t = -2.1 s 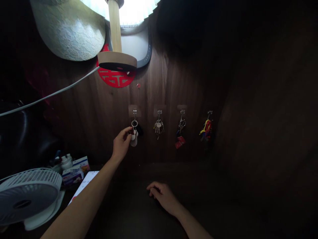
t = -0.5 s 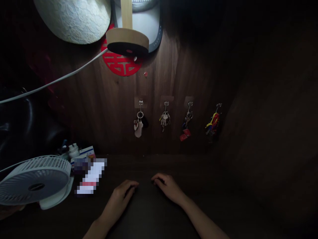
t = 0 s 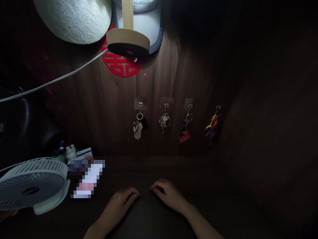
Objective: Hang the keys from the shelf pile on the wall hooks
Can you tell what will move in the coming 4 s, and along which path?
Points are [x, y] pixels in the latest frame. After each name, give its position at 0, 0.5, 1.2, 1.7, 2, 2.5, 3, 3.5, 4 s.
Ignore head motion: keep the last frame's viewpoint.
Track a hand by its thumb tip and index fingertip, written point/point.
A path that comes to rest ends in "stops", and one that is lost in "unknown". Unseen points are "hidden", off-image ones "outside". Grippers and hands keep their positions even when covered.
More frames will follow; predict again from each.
keychain with large silver oval fob: [138, 129] [138, 129] [138, 129] [138, 129] [137, 135] [135, 135] [128, 136] [121, 159] [114, 181]
black keys with dark blue fob: [145, 123] [145, 123] [145, 123] [145, 123] [143, 127] [144, 130] [137, 125] hidden hidden
left hand: [137, 195]/[141, 200] [141, 212]/[144, 205] [105, 177]/[105, 154] [144, 127]/[136, 117] [147, 119]/[146, 120] [147, 120]/[146, 119] [138, 114]/[141, 115] [121, 176]/[122, 174] [179, 120]/[165, 114]
right hand: [154, 189]/[149, 191] [158, 203]/[155, 198] [183, 164]/[176, 145] [152, 128]/[152, 119] [149, 124]/[145, 121] [152, 110]/[143, 104] [152, 111]/[142, 105] [183, 112]/[174, 105] [180, 119]/[171, 114]

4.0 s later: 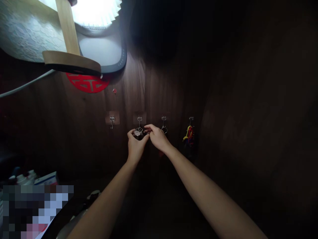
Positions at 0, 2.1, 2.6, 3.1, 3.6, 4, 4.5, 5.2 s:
silver key bunch with round tags: [139, 134] [117, 202] stops
key bunch with red tag and blue fob: [164, 131] [164, 131] [177, 137] [177, 139] [162, 181] hidden hidden [167, 187]
keys with yellow and red cords: [189, 136] [189, 136] [189, 136] [189, 136] [189, 136] [188, 135] [193, 138] [195, 146]
left hand: [149, 134]/[136, 128] [140, 169]/[138, 165] [174, 132]/[172, 135] [170, 129]/[170, 134] [161, 183]/[162, 180] [198, 135]/[196, 135] [203, 137]/[201, 139] [203, 143]/[201, 148]
right hand: [152, 133]/[143, 128] [180, 129]/[172, 126] [182, 127]/[172, 123] [179, 125]/[166, 121] [201, 138]/[197, 127] [199, 138]/[192, 133] [203, 129]/[193, 120] [204, 135]/[196, 123]

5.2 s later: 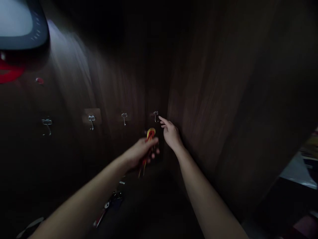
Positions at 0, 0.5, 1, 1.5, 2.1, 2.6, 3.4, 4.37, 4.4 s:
key bunch with red tag and blue fob: [113, 201] [103, 211] [92, 208] [103, 195] stops
keys with yellow and red cords: [149, 145] [125, 218] [95, 228] [95, 219] stops
left hand: [160, 139]/[158, 145] [83, 218]/[94, 207] outside outside outside outside outside outside/[18, 231] outside/[17, 231]
right hand: [166, 129]/[158, 117] [131, 204]/[123, 194] [77, 237]/[80, 214] [126, 198]/[128, 192] [74, 222]/outside [100, 188]/[86, 227] [77, 198]/[68, 231] [69, 219]/[67, 221] [71, 218]/[69, 218]

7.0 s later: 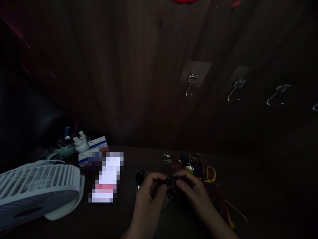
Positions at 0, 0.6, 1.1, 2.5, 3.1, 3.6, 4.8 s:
black keys with dark blue fob: [168, 182] [190, 179] [185, 188] [208, 107] [194, 112] stops
left hand: [163, 185]/[165, 180] [167, 185]/[169, 176] [176, 187]/[177, 181] [203, 91]/[197, 96] [185, 104]/[184, 100] [157, 138]/[155, 134] [155, 172]/[156, 175]
right hand: [175, 180]/[173, 180] [189, 166]/[187, 171] [189, 183]/[187, 178] [208, 184]/[203, 187] [206, 184]/[200, 188] [204, 184]/[198, 188] [203, 184]/[197, 187]

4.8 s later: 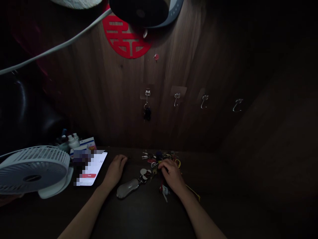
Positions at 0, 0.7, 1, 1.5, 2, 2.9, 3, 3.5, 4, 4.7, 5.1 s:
keychain with large silver oval fob: [129, 188] [129, 188] [129, 188] [129, 188] [129, 188] [129, 188] [129, 188] [129, 188] [129, 188] [129, 188] [138, 183]
black-headed key on a ring: [155, 170] [148, 167] [153, 169] [158, 170] [150, 164] [143, 117] stops
left hand: [126, 158]/[128, 161] [149, 154]/[150, 158] [156, 161]/[157, 167] [160, 169]/[159, 168] [152, 160]/[150, 161] [149, 105]/[147, 108] [148, 106]/[146, 108] [146, 112]/[143, 114] [140, 126]/[138, 127] [141, 166]/[142, 165] [144, 188]/[148, 180]
right hand: [164, 167]/[159, 170] [154, 168]/[151, 163] [159, 162]/[155, 157] [160, 162]/[161, 165] [158, 165]/[155, 166] [160, 165]/[157, 167] [159, 165]/[157, 167] [159, 165]/[157, 167] [159, 165]/[156, 167] [158, 166]/[156, 166] [162, 166]/[159, 165]

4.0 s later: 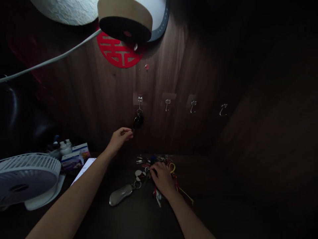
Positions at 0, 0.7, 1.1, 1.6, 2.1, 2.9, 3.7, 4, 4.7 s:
keychain with large silver oval fob: [122, 195] [122, 195] [130, 188] [128, 182] [127, 179] [120, 186] [123, 186] [125, 184] [128, 164]
keys with yellow and red cords: [173, 175] [173, 175] [173, 175] [182, 176] [183, 182] [181, 180] stops
left hand: [133, 131]/[131, 131] [134, 170]/[135, 170] [137, 193]/[141, 185] [133, 183]/[136, 182] [131, 179]/[132, 179] [128, 166]/[130, 169] [132, 171]/[136, 169] [135, 173]/[136, 175] [129, 149]/[129, 150]
right hand: [152, 169]/[150, 172] [152, 170]/[149, 171] [156, 170]/[153, 169] [164, 167]/[160, 167] [160, 167]/[154, 164] [148, 175]/[142, 174] [139, 168]/[137, 170] [139, 169]/[136, 169] [137, 174]/[132, 174]

